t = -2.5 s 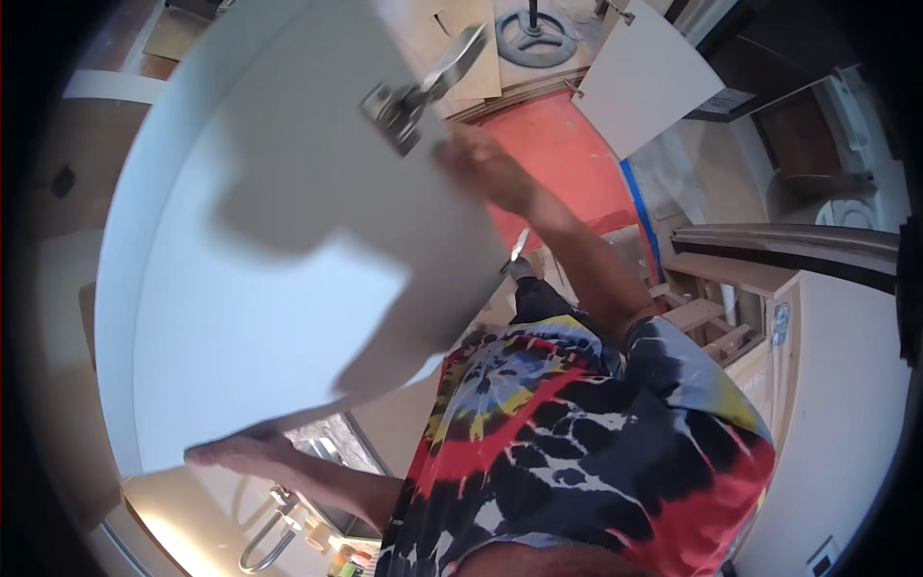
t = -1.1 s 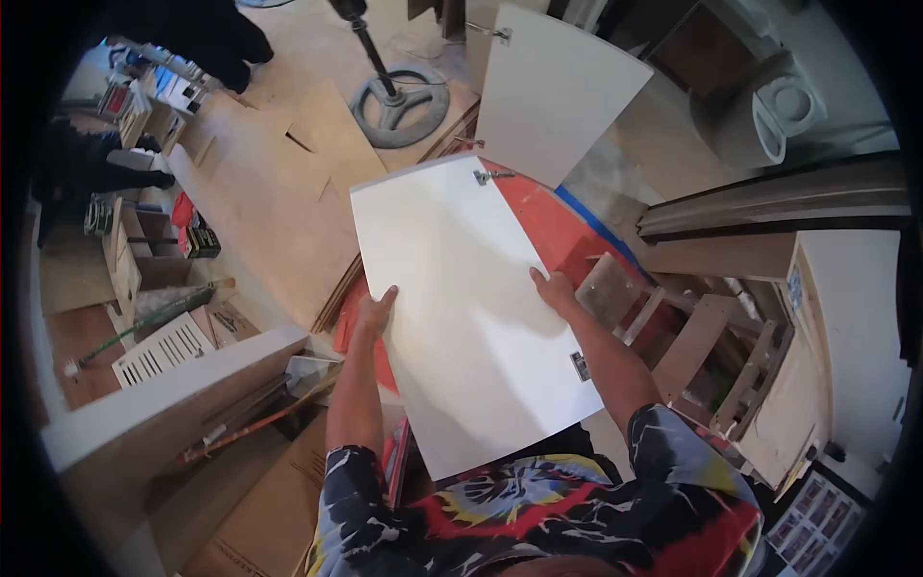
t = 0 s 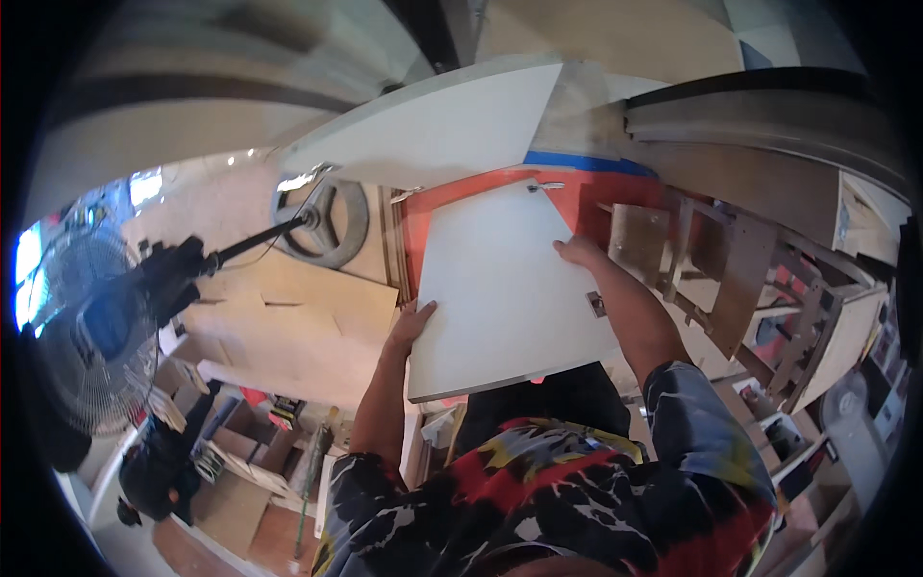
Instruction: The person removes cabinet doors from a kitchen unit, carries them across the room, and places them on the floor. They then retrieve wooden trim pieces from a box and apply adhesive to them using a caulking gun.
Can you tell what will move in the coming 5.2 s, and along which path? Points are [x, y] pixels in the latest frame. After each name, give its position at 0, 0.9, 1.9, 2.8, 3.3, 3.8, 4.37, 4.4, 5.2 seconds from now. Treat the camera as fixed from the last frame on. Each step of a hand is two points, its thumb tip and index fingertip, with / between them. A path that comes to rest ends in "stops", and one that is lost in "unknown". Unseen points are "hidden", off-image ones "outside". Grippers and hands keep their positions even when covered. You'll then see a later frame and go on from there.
white and wood cabinet door with hinges: [498, 288] [483, 250] [450, 128] stops
white and wood cabinet door with hinges: hidden hidden [635, 488] [641, 497] [646, 510] [616, 500] [607, 516] [603, 516] [600, 420]
left hand: [435, 304]/[437, 300] [390, 253]/[408, 255] [604, 398]/[594, 396] outside outside outside [621, 450]/[619, 441] [616, 452]/[614, 443] [567, 443]/[568, 440]
right hand: [554, 244]/[575, 244] [609, 186]/[606, 185] [570, 458]/[555, 458] [663, 498]/[658, 512] [675, 498]/[667, 505] [647, 493]/[640, 494] [619, 513]/[608, 511] [614, 513]/[604, 510] [609, 453]/[608, 450]

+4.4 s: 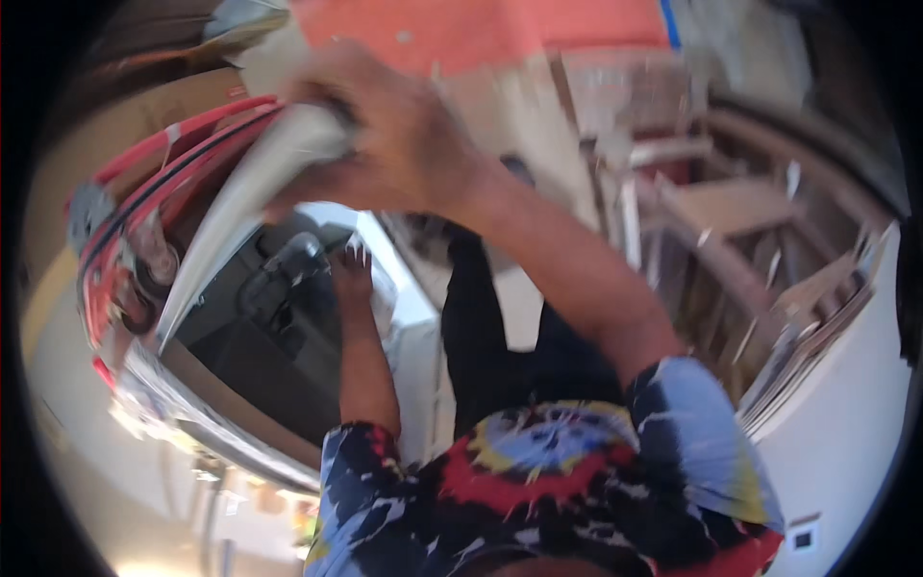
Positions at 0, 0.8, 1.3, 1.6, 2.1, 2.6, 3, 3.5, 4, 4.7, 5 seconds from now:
white and wood cabinet door with hinges: [245, 209] [417, 127] [313, 162] [320, 154] [317, 150] [310, 148] [306, 151] [322, 135] [286, 230] [364, 174] [368, 183]
left hand: [331, 258]/[338, 247] [287, 197]/[290, 199] [271, 199]/[274, 200] [269, 192]/[272, 193] [268, 192]/[272, 192] [270, 198]/[273, 194] [268, 205]/[270, 199] [278, 227]/[283, 221] [215, 294]/[212, 276] [272, 270]/[275, 256] [273, 273]/[275, 261]
right hand: [284, 215]/[296, 123] [402, 139]/[406, 134] [409, 137]/[414, 141] [412, 134]/[419, 139] [416, 130]/[423, 132] [397, 108]/[400, 115] [377, 121]/[378, 117] [380, 147]/[393, 111] [360, 175]/[377, 132] [429, 134]/[410, 116] [408, 151]/[393, 124]

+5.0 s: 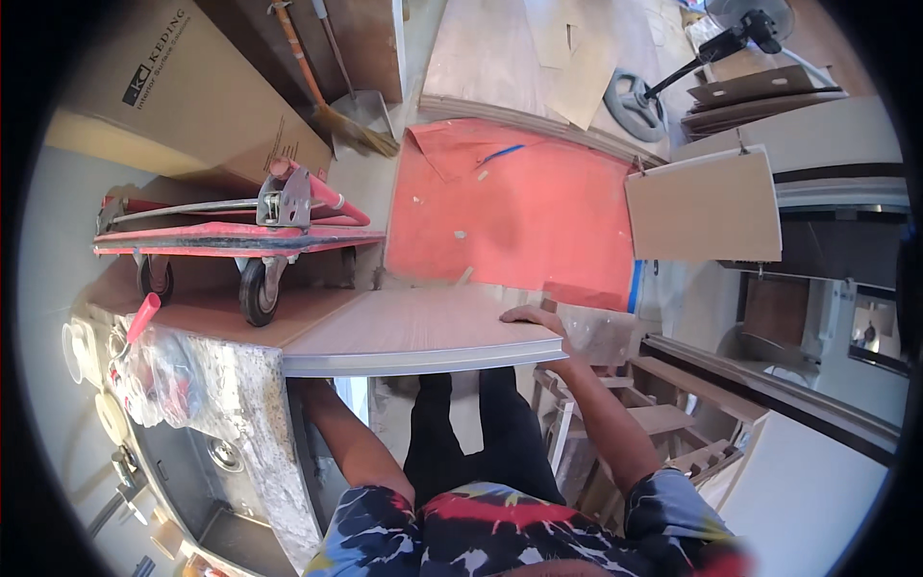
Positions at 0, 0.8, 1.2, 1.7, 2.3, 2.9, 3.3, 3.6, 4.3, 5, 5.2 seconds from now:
white and wood cabinet door with hinges: [425, 335] [454, 350] [568, 369] [719, 307] [708, 177] [632, 211] [605, 242] [610, 254] [631, 217] [702, 208] [706, 203]
left hand: [280, 348]/[286, 340] [312, 364]/[311, 362] [341, 311]/[363, 312] [582, 255]/[566, 232] [646, 80]/[622, 99] [608, 128]/[580, 137] [593, 178]/[562, 174] [603, 183]/[578, 173] [635, 161]/[616, 151] [669, 131]/[656, 120] [699, 115]/[688, 111]
right hand: [511, 339]/[507, 320] [550, 377]/[548, 349] [662, 419]/[663, 395] [845, 412]/[853, 377] [757, 241]/[748, 253] [659, 252]/[656, 265] [616, 281]/[618, 291] [634, 282]/[630, 288] [646, 261]/[641, 270] [706, 257]/[695, 254] [710, 262]/[702, 251]

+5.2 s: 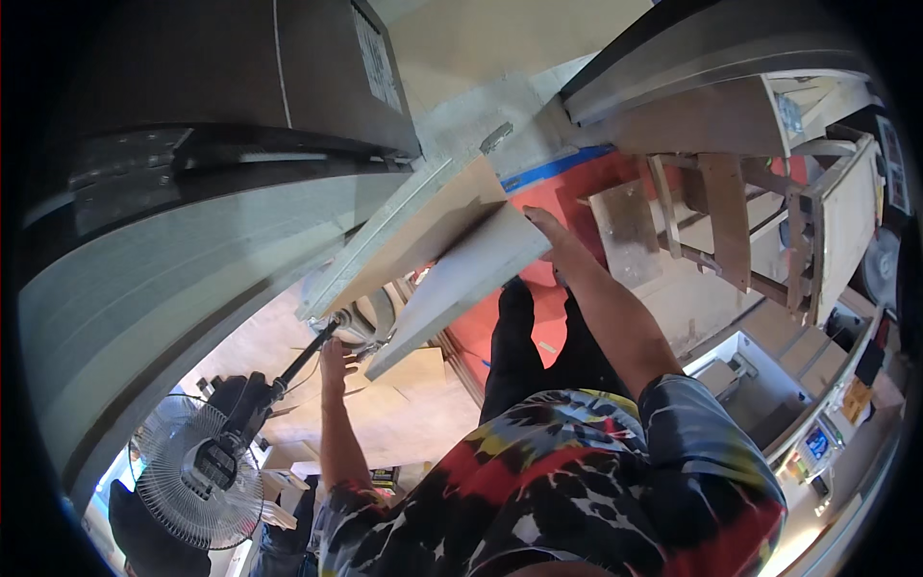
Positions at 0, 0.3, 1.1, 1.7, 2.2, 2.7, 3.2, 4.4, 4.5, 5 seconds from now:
white and wood cabinet door with hinges: [461, 286] [415, 249] [435, 234] stops
small clear plastic bag of hardware: [789, 118] [789, 118] [783, 110] [763, 109] [773, 115] stops
left hand: [339, 339]/[345, 342] [388, 366]/[393, 364] [474, 283]/[468, 282] [486, 287]/[477, 289] [494, 277]/[488, 280] [497, 273]/[494, 277] [509, 269]/[506, 273] [523, 272]/[514, 274] [523, 274]/[515, 275] [526, 263]/[518, 263]
right hand: [520, 208]/[503, 213] [496, 207]/[492, 211] [798, 109]/[799, 115] [766, 117]/[768, 118] [782, 92]/[797, 117] [780, 100]/[792, 117] [787, 108]/[797, 122] [781, 108]/[783, 117] [783, 107]/[786, 118] [790, 107]/[789, 117]

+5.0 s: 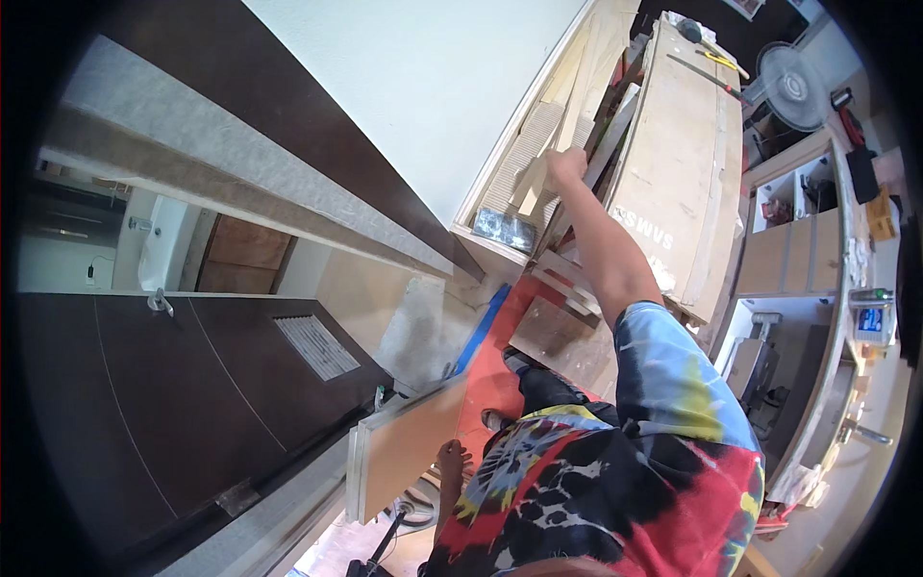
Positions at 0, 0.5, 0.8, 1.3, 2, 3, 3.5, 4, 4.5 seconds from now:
bundle of thin wooden trim strips: [571, 108] [578, 116] [581, 110] [573, 107] [569, 112] hidden outside outside [427, 569]
left hand: [456, 441]/[457, 440] [458, 437]/[459, 437] [454, 436]/[454, 436] [459, 435]/[459, 435] [465, 432]/[465, 432] [523, 408]/[509, 385] [547, 518]/[492, 493] outside/[414, 546] [442, 508]/[468, 490]
right hand: [550, 152]/[562, 156] [556, 159]/[561, 161] [548, 148]/[552, 153] [537, 161]/[550, 163] [537, 167]/[555, 166] [893, 262]/[883, 239] outside outside [457, 510]/[455, 488]

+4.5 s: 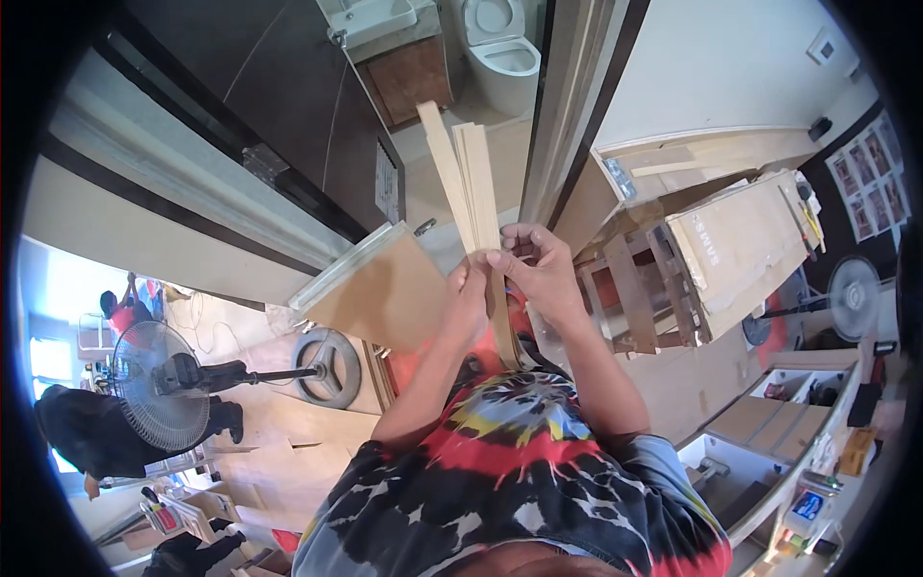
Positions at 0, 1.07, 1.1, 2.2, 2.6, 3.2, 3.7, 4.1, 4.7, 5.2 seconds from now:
bundle of thin wooden trim strips: [476, 224] [477, 249] [478, 250] [479, 260] [481, 261] [490, 266] [478, 265] [466, 278] [448, 287] [525, 315]
left hand: [479, 251]/[506, 263] [487, 277]/[493, 273] [486, 277]/[493, 273] [486, 286]/[497, 282] [483, 286]/[495, 279] [486, 292]/[494, 289] [478, 304]/[489, 304] [450, 302]/[468, 300] [443, 321]/[451, 327] [499, 337]/[506, 344]
right hand: [497, 254]/[505, 243] [505, 259]/[505, 265] [507, 257]/[506, 264] [510, 257]/[500, 265] [513, 261]/[505, 263] [519, 273]/[511, 277] [487, 283]/[490, 285] [475, 286]/[477, 287] [452, 297]/[451, 299] [526, 328]/[523, 325]

